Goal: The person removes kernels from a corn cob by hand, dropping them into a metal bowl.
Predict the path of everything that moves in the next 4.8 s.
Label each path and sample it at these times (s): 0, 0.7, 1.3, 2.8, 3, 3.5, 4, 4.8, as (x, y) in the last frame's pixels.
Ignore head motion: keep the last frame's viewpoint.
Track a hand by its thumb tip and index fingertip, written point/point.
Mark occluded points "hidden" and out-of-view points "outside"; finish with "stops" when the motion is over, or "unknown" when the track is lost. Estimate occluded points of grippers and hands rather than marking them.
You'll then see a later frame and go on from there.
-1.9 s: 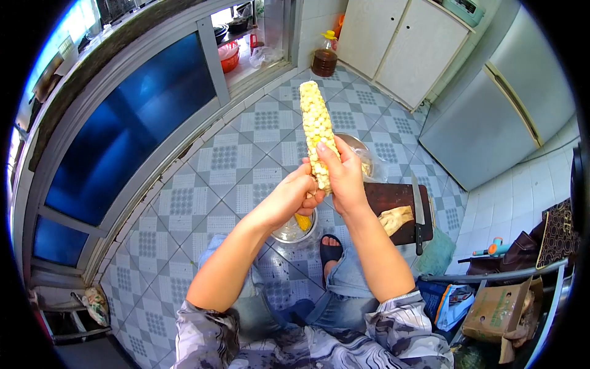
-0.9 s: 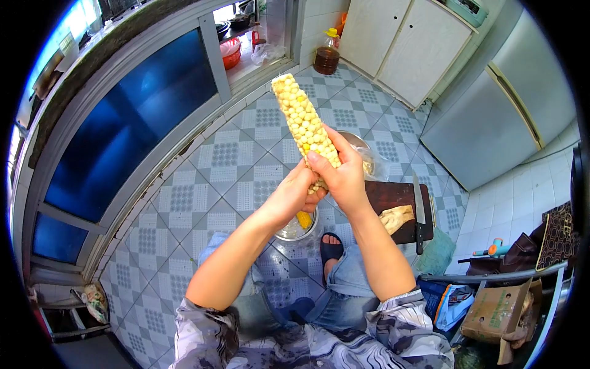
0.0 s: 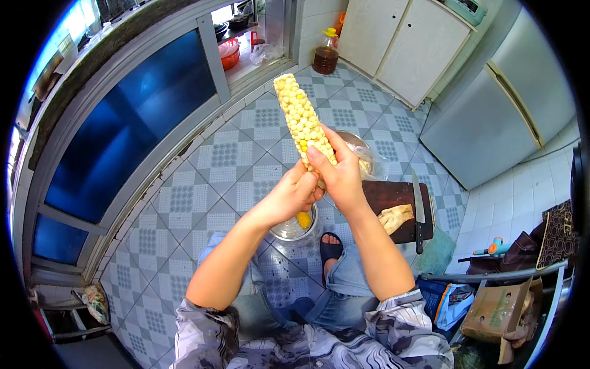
pale yellow corn cob: (305, 126) (327, 128) (328, 131) (325, 133) (325, 133) (322, 133) stops
handful of corn kernels: hidden (305, 181) hidden hidden hidden hidden (310, 189) (313, 190)
left hand: (316, 172)/(327, 166) (313, 157)/(323, 167) (324, 170)/(325, 177) (314, 180)/(327, 174) (316, 179)/(328, 174) (320, 172)/(329, 170) (314, 177)/(325, 173) (315, 179)/(325, 179)
right hand: (311, 149)/(315, 127) (332, 138)/(323, 129) (322, 143)/(324, 128) (321, 144)/(320, 129) stops

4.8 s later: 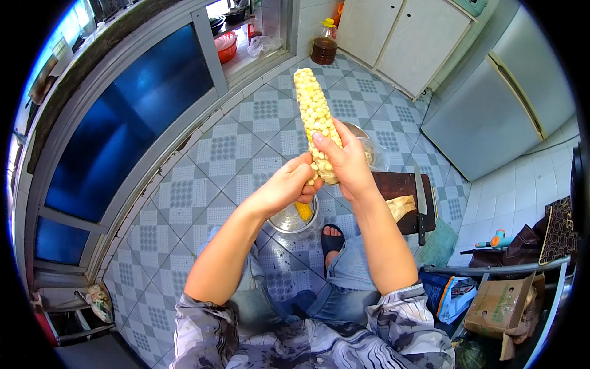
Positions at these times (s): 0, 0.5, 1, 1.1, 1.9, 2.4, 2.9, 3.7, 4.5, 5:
pale yellow corn cob: (318, 125) (318, 123) (309, 125) (310, 126) (321, 125) (317, 125) (334, 123) (402, 147) (391, 147) (402, 151)
handful of corn kernels: (311, 181) (311, 179) (313, 180) (313, 181) (311, 179) (312, 177) (313, 175) hidden (284, 207) (284, 207)
left hand: (313, 170)/(323, 169) (318, 161)/(325, 165) (317, 166)/(325, 169) (314, 169)/(326, 168) (317, 168)/(328, 163) (317, 172)/(325, 175) (314, 159)/(326, 165) (296, 198)/(293, 195) (265, 265)/(261, 265) (309, 229)/(307, 225)
right hand: (315, 136)/(315, 118) (321, 132)/(321, 112) (311, 140)/(316, 114) (312, 139)/(315, 114) (323, 137)/(317, 124) (313, 145)/(324, 118) (324, 134)/(338, 116) (401, 144)/(399, 142) (393, 145)/(387, 143) (403, 150)/(399, 149)

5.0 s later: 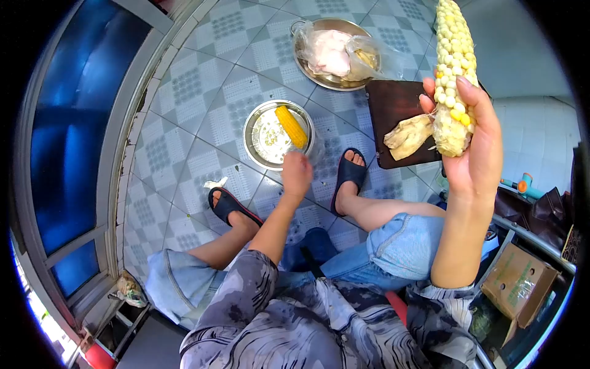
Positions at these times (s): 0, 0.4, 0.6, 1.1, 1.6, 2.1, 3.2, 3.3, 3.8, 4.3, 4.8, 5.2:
pale yellow corn cob: (455, 78) (469, 83) (459, 77) (379, 51) (253, 31) (239, 38) (232, 48) (232, 45) (248, 42) (247, 43) (254, 44) (247, 39)
left hand: (306, 164)/(304, 160) (329, 187)/(327, 186) (326, 187)/(326, 183) (284, 134)/(286, 134) (294, 162)/(277, 103) (262, 140)/(280, 102) (267, 137)/(281, 89) (274, 134)/(280, 86) (270, 135)/(285, 96) (274, 127)/(285, 98) (259, 126)/(276, 92) (274, 121)/(292, 97)
right hand: (461, 79)/(446, 71) (475, 90)/(464, 78) (466, 84)/(456, 74) (382, 52)/(367, 43) (290, 59)/(262, 11) (243, 63)/(244, 16) (237, 71)/(248, 16) (240, 74)/(246, 22) (241, 77)/(260, 19) (241, 81)/(261, 19) (249, 72)/(267, 18) (257, 69)/(269, 14)

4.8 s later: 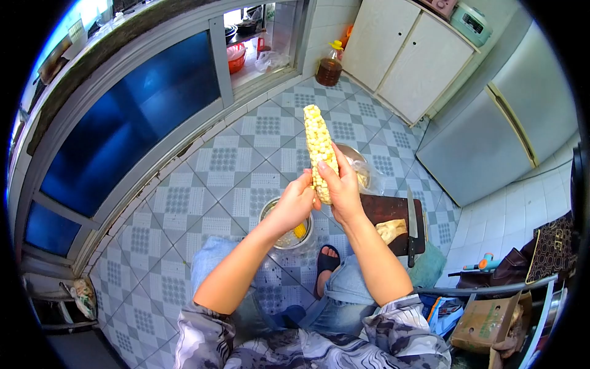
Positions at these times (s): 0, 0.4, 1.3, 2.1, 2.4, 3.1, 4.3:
pale yellow corn cob: (321, 153) (320, 150) (325, 150) (325, 146) (322, 147) (321, 145) (364, 151)
left hand: (312, 187)/(320, 177) (322, 185)/(327, 180) (323, 183)/(331, 178) (322, 178)/(330, 173) (318, 181)/(328, 169) (325, 182)/(331, 173) (299, 192)/(305, 193)
right hand: (321, 163)/(327, 143) (324, 163)/(329, 142) (329, 160)/(328, 144) (330, 161)/(330, 141) (327, 164)/(331, 141) (326, 166)/(332, 141) (367, 154)/(364, 147)

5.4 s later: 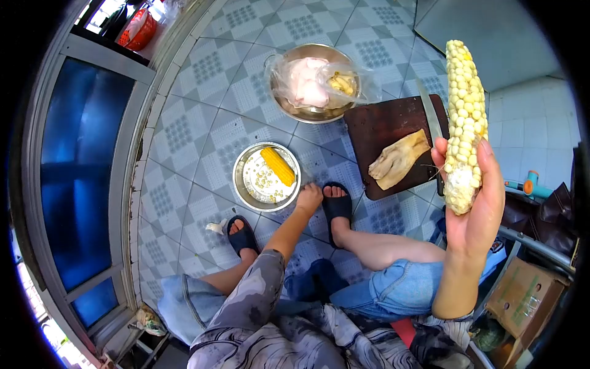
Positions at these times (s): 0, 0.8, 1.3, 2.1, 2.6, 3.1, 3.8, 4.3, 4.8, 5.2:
pale yellow corn cob: (466, 127) (425, 117) (275, 119) (266, 119) (163, 188) (131, 185) (140, 179) stops
left hand: (316, 195)/(313, 192) (309, 202)/(310, 199) (245, 164)/(243, 157) unknown
right hand: (486, 144)/(463, 122) (440, 130)/(418, 101) (273, 127)/(276, 102) (259, 125)/(250, 108) (159, 218)/(158, 145) (126, 208)/(130, 151) (138, 196)/(144, 142) (134, 214)/(140, 143) (134, 226)/(134, 148) (136, 214)/(141, 143)

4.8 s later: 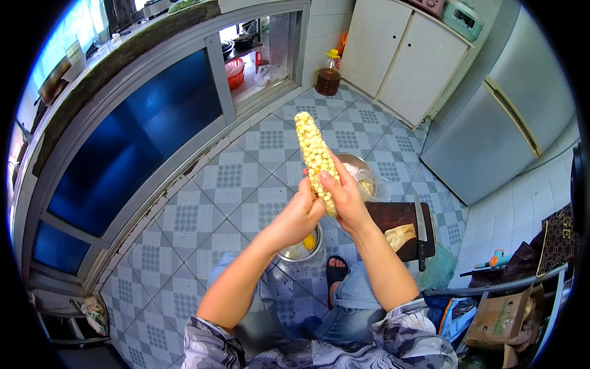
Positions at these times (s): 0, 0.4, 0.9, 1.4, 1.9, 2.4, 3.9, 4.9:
pale yellow corn cob: (317, 162) (318, 163) (317, 163) (316, 164) (314, 165) (312, 169) (315, 170) (311, 173)
left hand: (320, 198)/(320, 181) (320, 194)/(323, 181) (323, 193)/(325, 182) (319, 193)/(323, 183) (319, 191)/(324, 183) (313, 191)/(323, 185) (319, 199)/(326, 185) (319, 194)/(327, 194)

